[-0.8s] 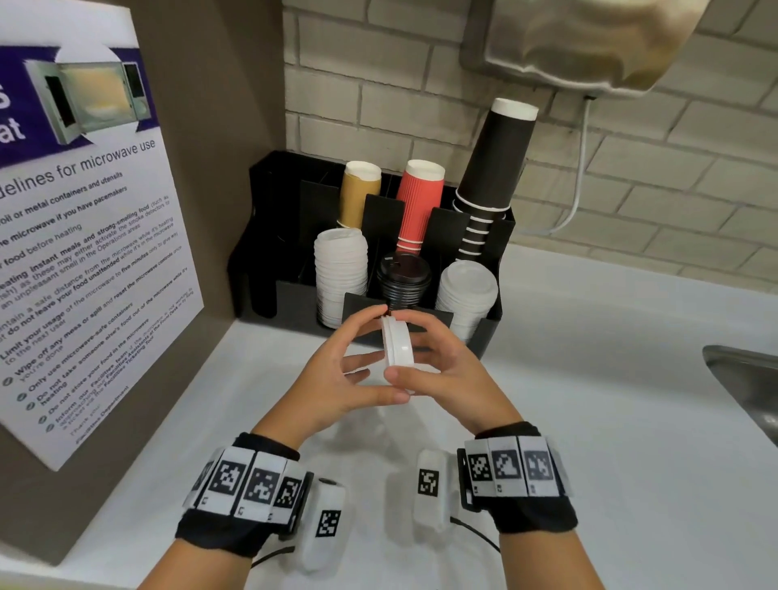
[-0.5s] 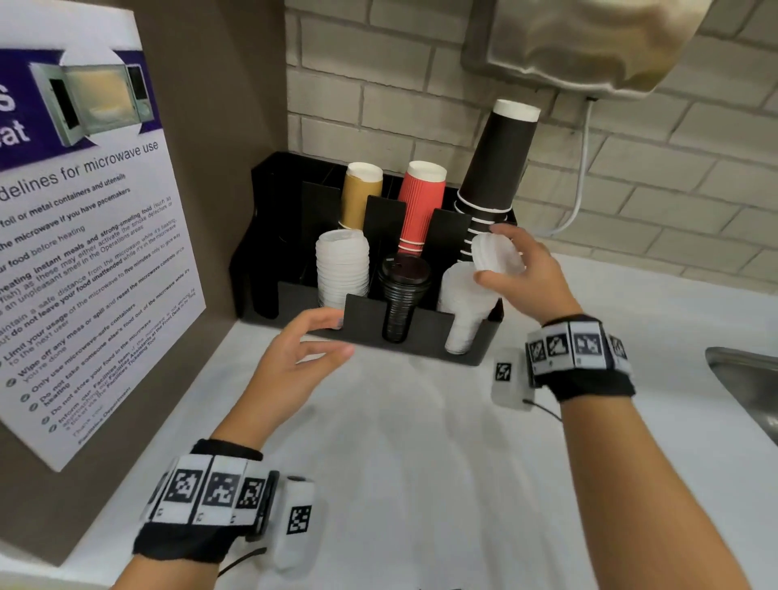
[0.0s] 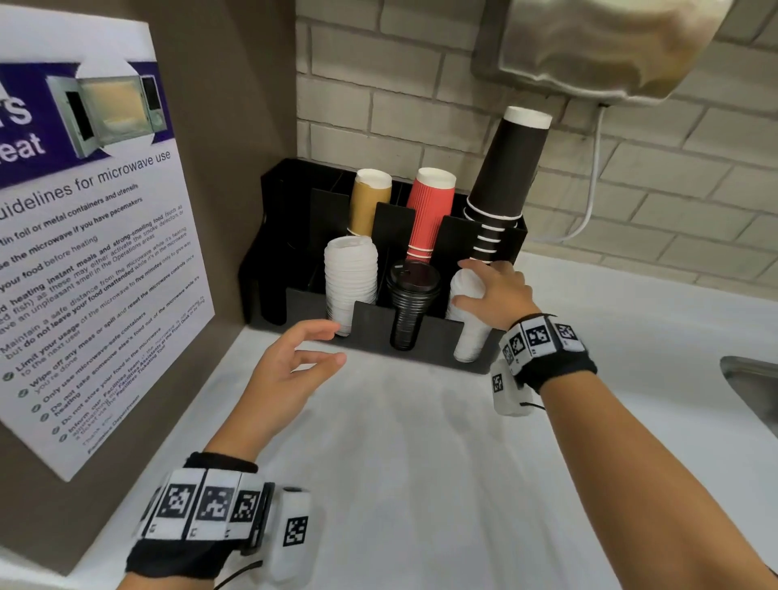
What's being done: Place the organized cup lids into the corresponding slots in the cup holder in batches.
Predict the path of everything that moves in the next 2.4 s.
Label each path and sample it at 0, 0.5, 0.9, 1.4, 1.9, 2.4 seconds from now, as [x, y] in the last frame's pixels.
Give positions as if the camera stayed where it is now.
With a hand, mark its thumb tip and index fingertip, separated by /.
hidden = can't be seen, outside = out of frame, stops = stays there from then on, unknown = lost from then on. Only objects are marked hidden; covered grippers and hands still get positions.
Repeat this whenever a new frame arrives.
right hand: [457, 297]/[463, 260] [453, 295]/[465, 264] [455, 282]/[468, 258] [454, 284]/[460, 262] [449, 290]/[471, 254] [476, 305]/[492, 265]

